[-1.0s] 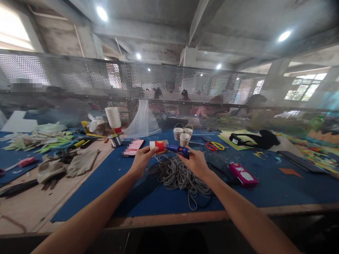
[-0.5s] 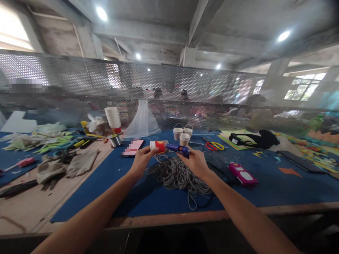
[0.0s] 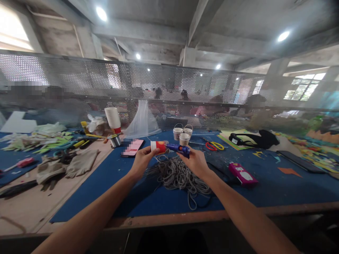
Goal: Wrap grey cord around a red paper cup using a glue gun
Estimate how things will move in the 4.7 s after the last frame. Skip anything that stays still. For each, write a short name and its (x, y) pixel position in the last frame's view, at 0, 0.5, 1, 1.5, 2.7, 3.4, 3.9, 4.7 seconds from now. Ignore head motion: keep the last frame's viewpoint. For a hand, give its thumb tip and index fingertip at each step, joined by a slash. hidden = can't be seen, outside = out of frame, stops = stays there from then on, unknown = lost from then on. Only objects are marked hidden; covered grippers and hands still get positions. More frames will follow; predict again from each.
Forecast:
blue glue gun: (180, 150) (180, 149) (180, 150) (178, 148) (192, 150) (195, 151) (198, 153) (198, 153)
right hand: (179, 154)/(182, 151) (179, 154)/(181, 151) (179, 155)/(181, 153) (178, 153)/(181, 148) (196, 149)/(200, 156) (187, 146)/(185, 145) (171, 153)/(169, 147) (172, 149)/(171, 150)

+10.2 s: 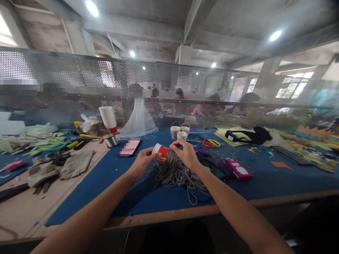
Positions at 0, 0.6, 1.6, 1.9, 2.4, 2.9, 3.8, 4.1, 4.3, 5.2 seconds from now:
red and white paper cup: (162, 152) (162, 152) (163, 152) (162, 149) (159, 148) stops
blue glue gun: (201, 150) (201, 150) (201, 150) (201, 150) (201, 150) (201, 150) (201, 150) (201, 150) (201, 150) (189, 138)
left hand: (162, 154)/(164, 153) (162, 155)/(165, 153) (162, 155)/(166, 154) (161, 153)/(165, 149) (158, 151)/(162, 147) (159, 150)/(161, 149) stops
right hand: (172, 145)/(172, 147) (172, 147)/(172, 149) (171, 147)/(172, 149) (175, 142)/(172, 146) (167, 151)/(169, 143) (171, 147)/(168, 144) (171, 149)/(170, 152) (188, 141)/(188, 141) (201, 145)/(202, 146) (194, 145)/(191, 143)

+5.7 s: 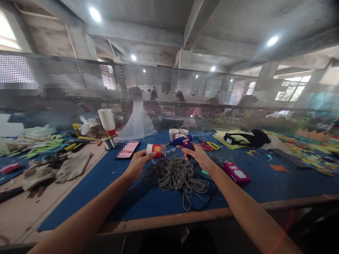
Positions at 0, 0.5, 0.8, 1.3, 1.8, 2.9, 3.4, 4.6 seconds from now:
blue glue gun: (183, 143) (181, 145) (181, 145) (179, 151) stops
right hand: (184, 149)/(183, 150) (181, 153)/(181, 153) (180, 152)/(179, 154) (176, 156)/(180, 160) (176, 157)/(179, 157) stops

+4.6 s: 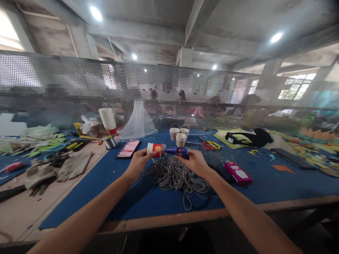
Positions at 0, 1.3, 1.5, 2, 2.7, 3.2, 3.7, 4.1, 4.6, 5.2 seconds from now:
blue glue gun: (179, 152) (187, 141) (189, 143) (189, 150) (193, 154) stops
grey cord: (178, 175) (178, 175) (178, 175) (178, 175) (170, 178) (172, 176) stops
left hand: (158, 152)/(159, 151) (157, 152)/(159, 151) (157, 152)/(159, 151) (156, 152)/(158, 151) (155, 152)/(157, 150) (157, 152)/(159, 151) (158, 154)/(161, 153) (159, 156)/(161, 156) stops
right hand: (177, 157)/(179, 155) (188, 143)/(190, 149) (190, 145)/(194, 149) (194, 149)/(198, 154) (158, 162)/(163, 158) (169, 153)/(168, 152) (171, 147)/(170, 148) stops

